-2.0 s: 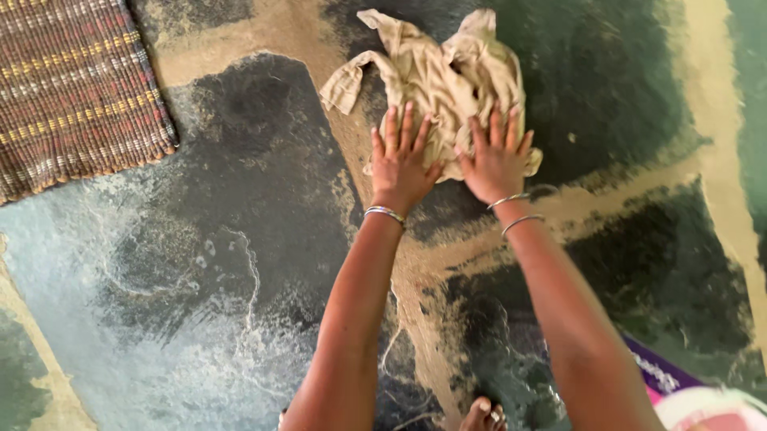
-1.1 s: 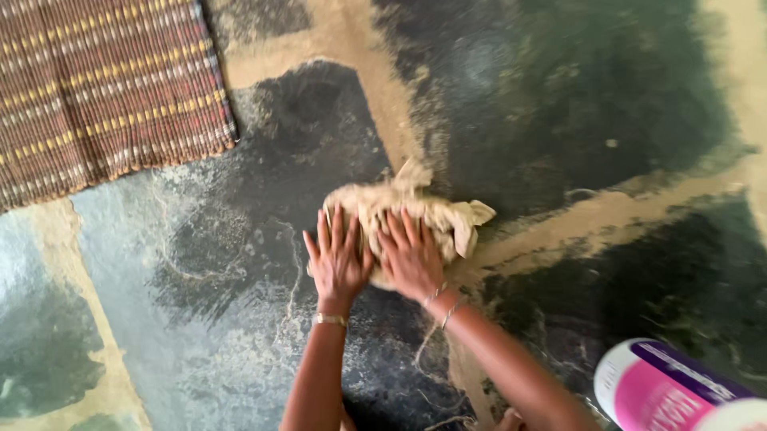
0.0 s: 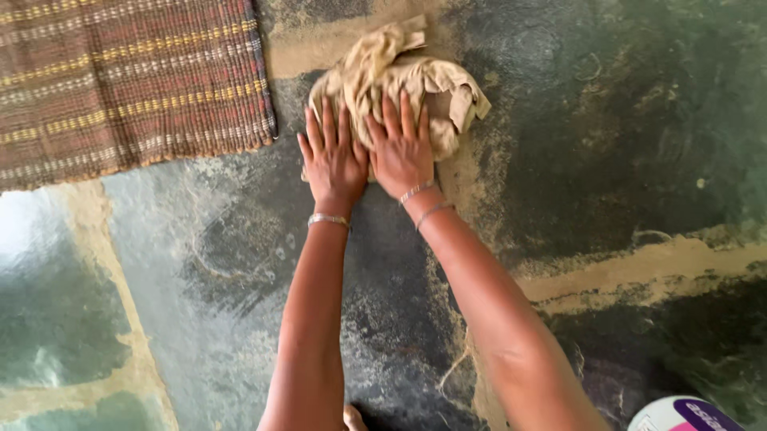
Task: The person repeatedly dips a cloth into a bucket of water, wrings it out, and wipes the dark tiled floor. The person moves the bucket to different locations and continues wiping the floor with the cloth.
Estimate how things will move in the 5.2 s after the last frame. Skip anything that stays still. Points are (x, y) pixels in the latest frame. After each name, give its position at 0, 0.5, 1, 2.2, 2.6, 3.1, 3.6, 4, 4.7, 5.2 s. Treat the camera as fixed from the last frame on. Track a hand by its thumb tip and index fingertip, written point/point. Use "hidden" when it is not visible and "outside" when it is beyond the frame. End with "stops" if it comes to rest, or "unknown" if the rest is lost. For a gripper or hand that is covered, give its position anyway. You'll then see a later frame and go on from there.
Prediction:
beige cleaning cloth: (393, 96) (390, 239) (399, 311) (407, 153) (586, 112) (619, 63) (360, 58) outside (631, 141) (495, 215)
left hand: (358, 140)/(341, 102) (389, 305)/(370, 265) (369, 346)/(376, 321) (406, 207)/(380, 194) (479, 107)/(464, 81) (461, 106)/(449, 76) (462, 121)/(451, 90) (462, 114)/(452, 83) (473, 124)/(455, 84) (457, 239)/(456, 206)
right hand: (364, 145)/(366, 111) (394, 313)/(396, 270) (449, 367)/(441, 359) (386, 211)/(384, 177) (599, 125)/(619, 84) (569, 34)/(606, 8) (331, 79)/(319, 46) (653, 9)/outside (554, 149)/(615, 132) (521, 256)/(519, 228)

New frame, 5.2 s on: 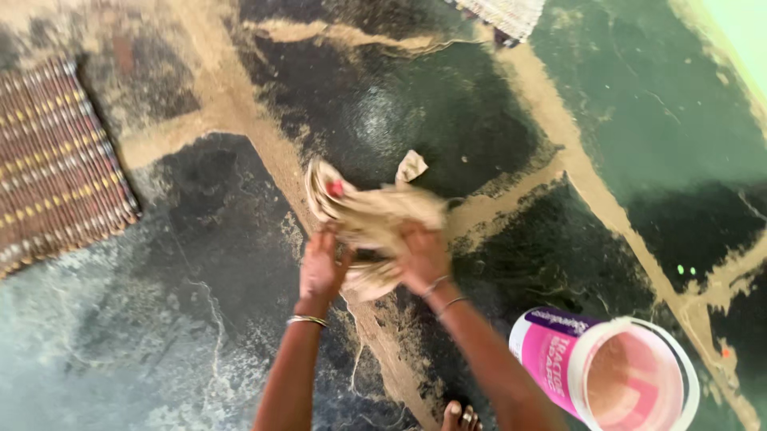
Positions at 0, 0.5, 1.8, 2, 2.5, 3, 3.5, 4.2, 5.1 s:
beige cleaning cloth: (378, 227) (495, 255) (387, 220) (373, 161) (361, 129) (358, 189) (310, 345) (212, 210) (353, 317)
left hand: (353, 254)/(346, 228) (393, 281)/(383, 237) (358, 213)/(348, 186) (350, 160)/(339, 134) (341, 128)/(324, 99) (348, 220)/(333, 193) (287, 370)/(256, 346) (183, 227)/(139, 210) (339, 333)/(312, 308)
right hand: (406, 254)/(398, 233) (463, 278)/(481, 274) (368, 219)/(388, 190) (359, 166)/(376, 134) (348, 114)/(355, 82) (353, 209)/(359, 181) (313, 376)/(300, 344) (204, 222)/(189, 193) (352, 353)/(356, 322)

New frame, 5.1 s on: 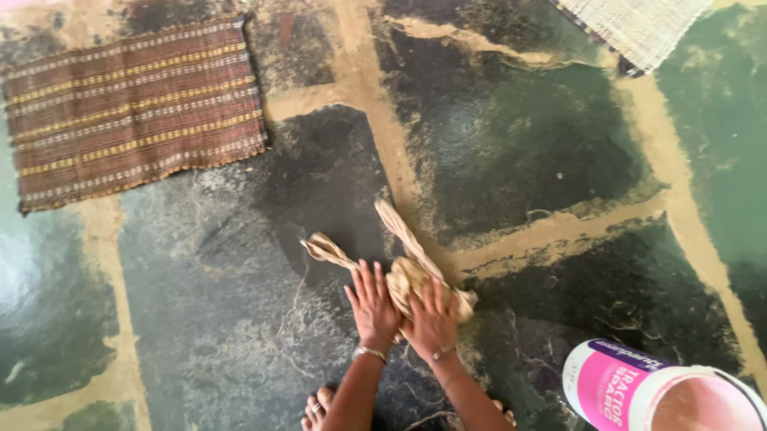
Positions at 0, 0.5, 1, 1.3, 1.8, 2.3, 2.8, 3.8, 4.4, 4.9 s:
beige cleaning cloth: (410, 285) (462, 209) (456, 141) (472, 145) (455, 284) (455, 307) (595, 421) outside outside outside
left hand: (395, 294)/(376, 264) (448, 193)/(432, 159) (448, 117)/(432, 90) (452, 149)/(441, 121) (428, 297)/(427, 258) (423, 341)/(422, 327) (554, 379)/(560, 344) outside outside outside
right hand: (401, 319)/(411, 292) (474, 202)/(491, 174) (476, 108)/(490, 89) (471, 141)/(488, 114) (454, 292)/(468, 265) (451, 356)/(458, 348) (741, 423)/(761, 382) outside outside outside

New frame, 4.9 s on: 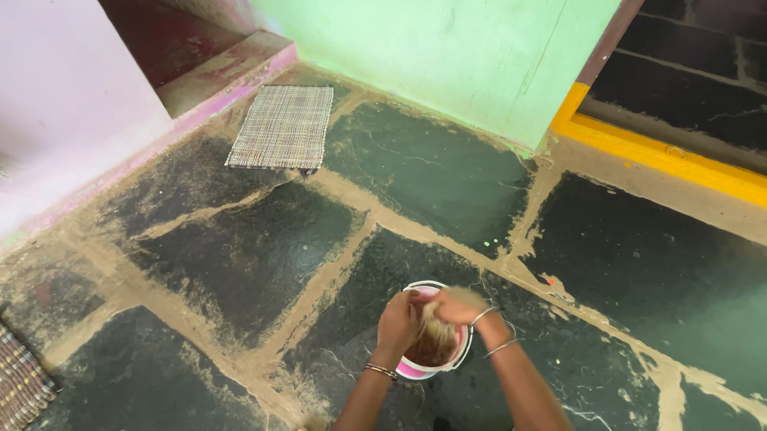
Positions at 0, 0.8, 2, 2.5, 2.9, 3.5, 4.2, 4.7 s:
beige cleaning cloth: (431, 326) (420, 315) (427, 315) (424, 326) (448, 290) (430, 320) (453, 289) (429, 325)
left hand: (412, 307)/(416, 293) (415, 316)/(416, 317) (407, 315)/(410, 294) (410, 312)/(413, 295) (414, 314)/(415, 306) (418, 321)/(421, 320) stops
right hand: (445, 312)/(440, 311) (422, 332)/(423, 329) (427, 306)/(429, 295) (427, 321)/(426, 323) (467, 260)/(450, 233) (421, 344)/(422, 342) (480, 259)/(467, 246) (431, 327)/(431, 328)

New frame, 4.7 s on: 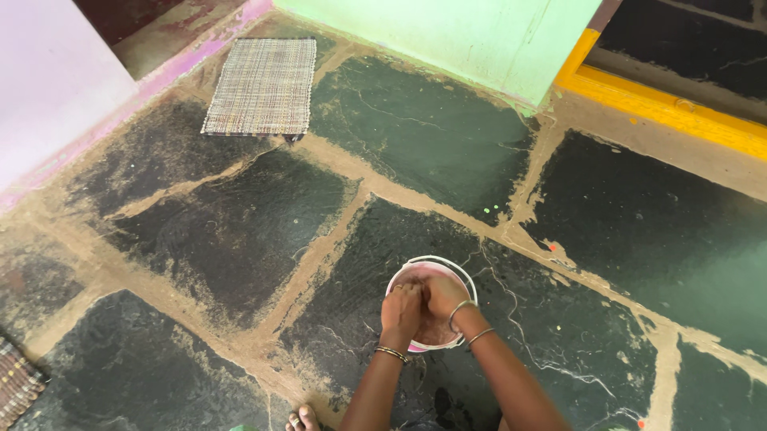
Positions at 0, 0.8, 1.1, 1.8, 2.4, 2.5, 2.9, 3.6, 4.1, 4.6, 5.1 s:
beige cleaning cloth: (424, 299) (445, 272) (445, 265) (435, 282) (431, 307) (431, 306) (432, 289) (429, 268) (420, 289) (415, 278) (424, 285)
left hand: (413, 295)/(416, 295) (461, 293)/(458, 284) (429, 291)/(421, 272) (435, 294)/(408, 222) (433, 276)/(428, 261) (420, 258)/(432, 263) (405, 261)/(429, 266) (404, 270)/(438, 281) (393, 273)/(428, 275) (427, 274)/(432, 272) (430, 277)/(437, 281)
right hand: (427, 301)/(426, 302) (457, 255)/(451, 244) (475, 250)/(470, 240) (439, 296)/(424, 253) (420, 307)/(415, 292) (429, 298)/(424, 288) (429, 266)/(422, 257) (438, 237)/(427, 228) (431, 289)/(424, 273) (432, 297)/(424, 282) (456, 258)/(439, 268)

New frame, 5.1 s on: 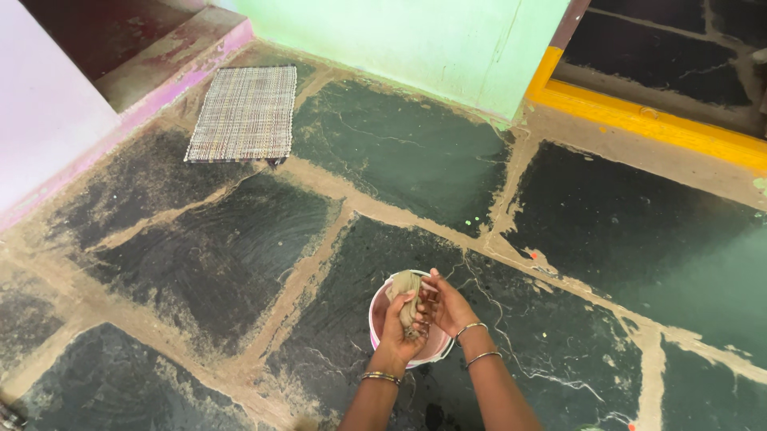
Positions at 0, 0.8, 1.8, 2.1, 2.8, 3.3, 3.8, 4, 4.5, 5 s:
beige cleaning cloth: (407, 299) (421, 311) (424, 316) (429, 315) (428, 292) (400, 282) (397, 281) (396, 282) (395, 278) (380, 292)
left hand: (412, 291)/(420, 295) (433, 316)/(438, 324) (436, 325)/(413, 305) (441, 334)/(439, 324) (440, 303)/(444, 303) (429, 301)/(427, 298) (420, 301)/(409, 288) (414, 298)/(404, 285) (416, 297)/(396, 286) (396, 299)/(378, 280)
right hand: (436, 271)/(422, 282) (414, 283)/(412, 280) (412, 291)/(423, 285) (416, 274)/(409, 301) (410, 274)/(409, 272) (387, 275)/(396, 276) (393, 277)/(401, 279) (392, 279)/(399, 279) (383, 273)/(393, 277) (431, 302)/(451, 264)

